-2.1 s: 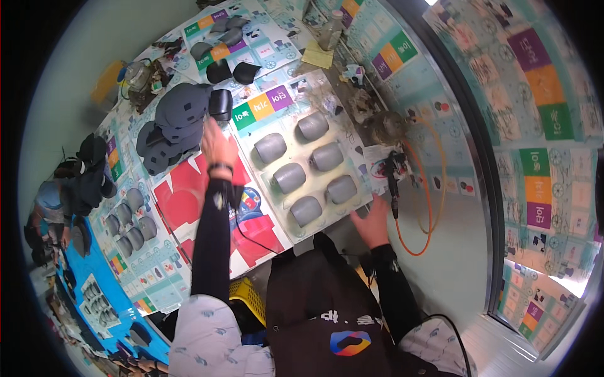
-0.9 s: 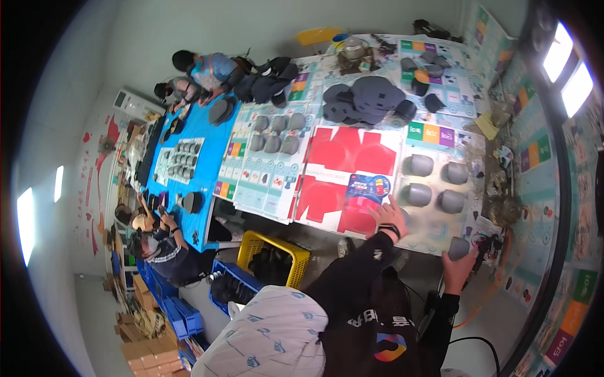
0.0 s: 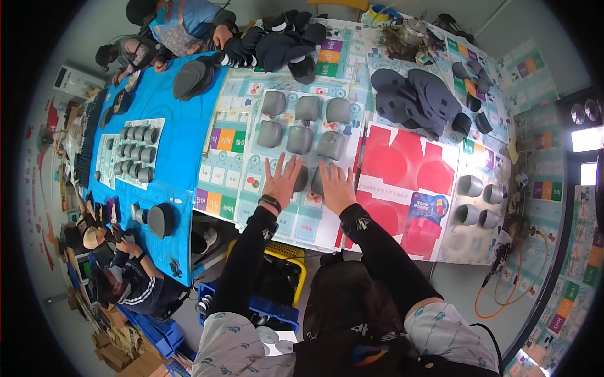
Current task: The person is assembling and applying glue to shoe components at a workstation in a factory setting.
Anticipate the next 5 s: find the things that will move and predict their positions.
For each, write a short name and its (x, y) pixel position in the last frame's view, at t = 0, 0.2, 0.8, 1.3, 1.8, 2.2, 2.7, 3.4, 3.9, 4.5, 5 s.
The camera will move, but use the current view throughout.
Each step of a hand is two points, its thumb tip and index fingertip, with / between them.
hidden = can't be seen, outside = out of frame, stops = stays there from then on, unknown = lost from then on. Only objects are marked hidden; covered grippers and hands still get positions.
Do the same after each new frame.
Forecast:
gray toe cap: (466, 214) (466, 214) (466, 214) (467, 209) (467, 204) (353, 233) (265, 170) (256, 167) stops
gray toe cap: (488, 219) (488, 219) (488, 219) (485, 214) (506, 243) (455, 230) (312, 221) stops
gray toe cap: (470, 186) (470, 186) (470, 186) (470, 186) (470, 186) (470, 186) (470, 186) (470, 186) (470, 186) (469, 180) (389, 213)
gray toe cap: (494, 193) (494, 193) (494, 193) (494, 193) (494, 193) (494, 193) (494, 193) (494, 193) (494, 193) (494, 191) (466, 212)
left hand: (287, 183)/(298, 157) (289, 191)/(275, 163) (429, 227)/(409, 204) (474, 217)/(455, 195) (468, 215)/(457, 189) (349, 242)/(342, 209) (254, 181)/(263, 151) (301, 221)/(280, 204) (467, 200)/(445, 177) (474, 189)/(459, 164) (389, 233)/(374, 202)
right hand: (323, 194)/(326, 162) (322, 199)/(326, 166) (486, 229)/(506, 226) (478, 215)/(500, 212) (496, 242)/(518, 242) (447, 242)/(472, 215) (319, 222)/(313, 200) (428, 219)/(451, 204) (489, 199)/(512, 199) (486, 194)/(507, 194) (453, 223)/(488, 201)

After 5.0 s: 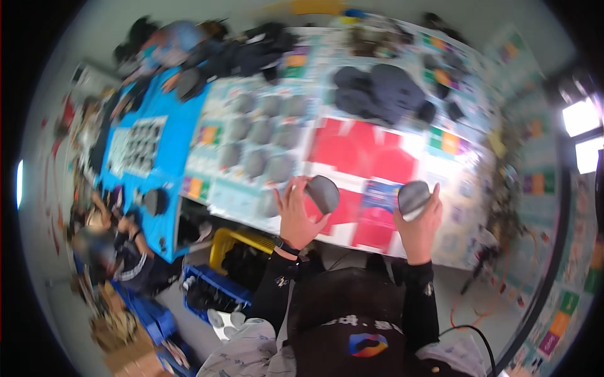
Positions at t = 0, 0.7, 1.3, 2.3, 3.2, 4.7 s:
gray toe cap: (255, 163) (255, 163) (255, 163) (255, 163) (257, 166) (202, 170)
gray toe cap: (280, 168) (280, 168) (280, 168) (280, 168) (284, 168) (213, 150)
gray toe cap: (231, 156) (231, 156) (231, 156) (231, 156) (231, 163) (188, 192)
gray toe cap: (269, 203) (269, 203) (269, 203) (269, 203) (276, 204) (228, 168)
gray toe cap: (322, 193) (225, 187) (220, 186) (220, 186) (226, 196) (203, 211)
gray toe cap: (413, 198) (243, 195) (242, 195) (242, 195) (250, 199) (214, 188)
printed board holding gray toe caps: (259, 153) (259, 153) (259, 153) (268, 152) (267, 156) (206, 165)
left hand: (327, 215)/(302, 179) (222, 197)/(224, 171) (227, 211)/(215, 204) (218, 197)/(214, 196) (223, 206)/(224, 201) (216, 229)/(213, 225)
right hand: (399, 210)/(439, 186) (248, 204)/(243, 174) (267, 203)/(271, 187) (295, 222)/(303, 221) (302, 212)/(302, 207) (251, 154)/(249, 151)

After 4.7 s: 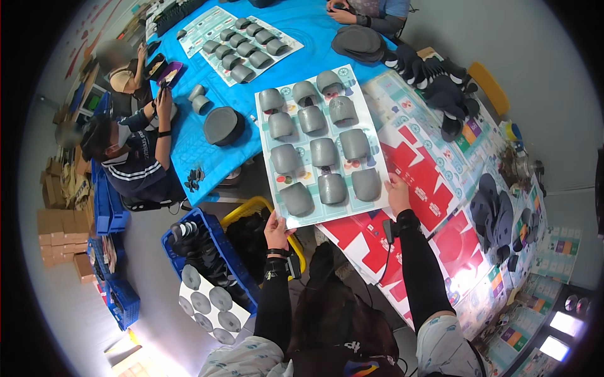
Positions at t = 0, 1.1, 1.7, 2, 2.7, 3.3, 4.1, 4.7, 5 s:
gray toe cap: (324, 152) (314, 108) (316, 112) (315, 111) (314, 106) (306, 93) stops
gray toe cap: (355, 144) (335, 92) (337, 96) (336, 95) (335, 91) (326, 77) stops
gray toe cap: (285, 158) (284, 127) (285, 132) (285, 131) (284, 127) (279, 113) stops
gray toe cap: (366, 185) (358, 114) (359, 119) (358, 118) (357, 113) (346, 94) stops
gray toe cap: (296, 199) (308, 153) (311, 159) (311, 158) (312, 153) (305, 137) stops
gray toe cap: (332, 188) (335, 131) (338, 137) (337, 137) (336, 132) (328, 115) stops
printed board holding gray toe caps: (319, 141) (305, 102) (306, 104) (305, 104) (303, 99) (295, 86) stops
left hand: (283, 217)/(278, 208) (304, 179)/(298, 174) (306, 184)/(298, 178) (305, 183)/(298, 177) (307, 177)/(299, 173) (299, 160)/(292, 156) stops
right hand: (385, 182)/(383, 175) (371, 145)/(369, 143) (372, 153)/(370, 151) (366, 156)/(366, 154) (360, 151)/(365, 144) (363, 155)/(365, 149) (373, 168)/(372, 164) (371, 172)/(370, 168) (371, 172)/(369, 169)

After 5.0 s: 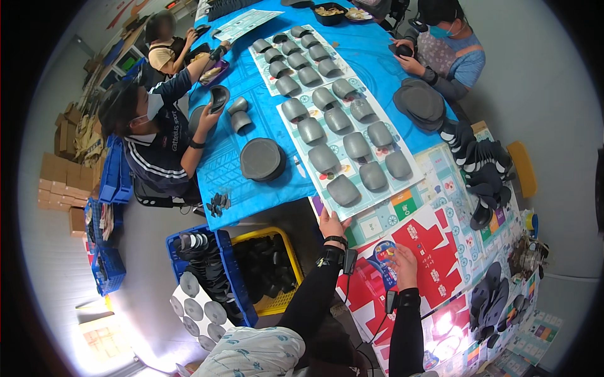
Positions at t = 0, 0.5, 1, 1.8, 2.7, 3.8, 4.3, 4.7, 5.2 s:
gray toe cap: (398, 166) (398, 166) (395, 154) (377, 111) hidden hidden hidden hidden hidden
gray toe cap: (343, 191) (343, 191) (340, 182) (325, 136) hidden hidden hidden hidden hidden
gray toe cap: (373, 177) (373, 177) (370, 166) (354, 123) hidden hidden hidden hidden hidden
printed board holding gray toe caps: (347, 138) (347, 137) (345, 130) (348, 121) hidden (305, 66) stops
printed board with fruit pictures: (247, 24) (247, 24) (247, 24) (247, 24) (247, 24) (441, 343) outside (408, 285) (399, 245)
left hand: (333, 212)/(328, 203) (333, 211)/(328, 202) (330, 202)/(324, 195) (317, 151)/(311, 146) (325, 79)/(318, 67) (333, 338)/(337, 326) outside (327, 289)/(334, 276) (349, 230)/(355, 216)
right hand: (398, 251)/(396, 244) (395, 250)/(394, 244) (398, 250)/(396, 245) (406, 252)/(405, 246) (409, 258)/(408, 252) outside/(424, 364) (402, 364)/(405, 358) (384, 349)/(387, 342) (377, 370)/(376, 366)

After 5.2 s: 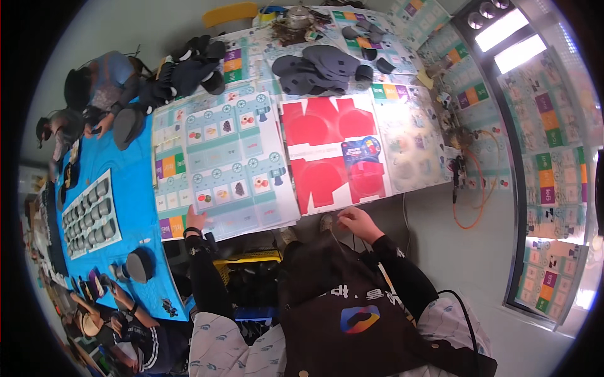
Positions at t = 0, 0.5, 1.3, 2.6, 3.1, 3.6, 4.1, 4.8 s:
black toe cap: (364, 74) (364, 74) (372, 75) (433, 172) (455, 167) (447, 161) (445, 162) (442, 164)
left hand: (201, 214)/(192, 206) (236, 211)/(225, 210) (360, 80)/(356, 91) (422, 169)/(412, 169) (449, 170)/(444, 169) (432, 175)/(426, 169) (434, 183)/(424, 173) (436, 221)/(444, 223)
right hand: (338, 218)/(336, 218) (389, 196)/(386, 196) (446, 165)/(441, 164) (448, 148)/(443, 147) (450, 151)/(442, 151) (450, 149)/(442, 148) (451, 149)/(443, 149) (446, 151)/(437, 151)

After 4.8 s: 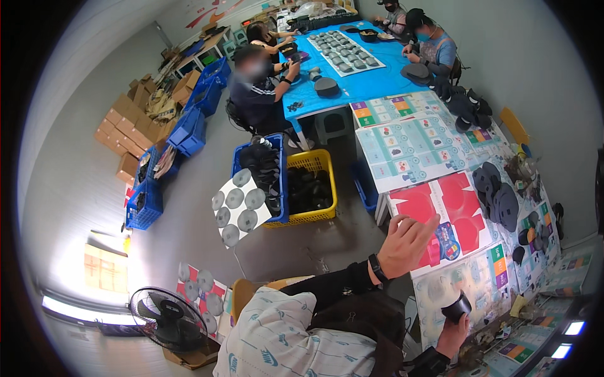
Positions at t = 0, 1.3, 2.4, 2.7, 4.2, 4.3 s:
black toe cap: (456, 307) (449, 304) (454, 307) (454, 317) (471, 273) (471, 274)
black toe cap: (458, 311) (451, 308) (455, 311) (454, 321) (482, 303) (481, 302)
left hand: (429, 237)/(437, 215) (430, 270)/(434, 262) (417, 304)/(407, 314) (421, 332)/(407, 333) (473, 267)/(473, 260) (474, 267)/(475, 258)
right hand: (467, 316)/(464, 310) (461, 313)/(457, 311) (462, 316)/(458, 314) (455, 324)/(456, 320) (479, 306)/(476, 312) (479, 308)/(476, 314)

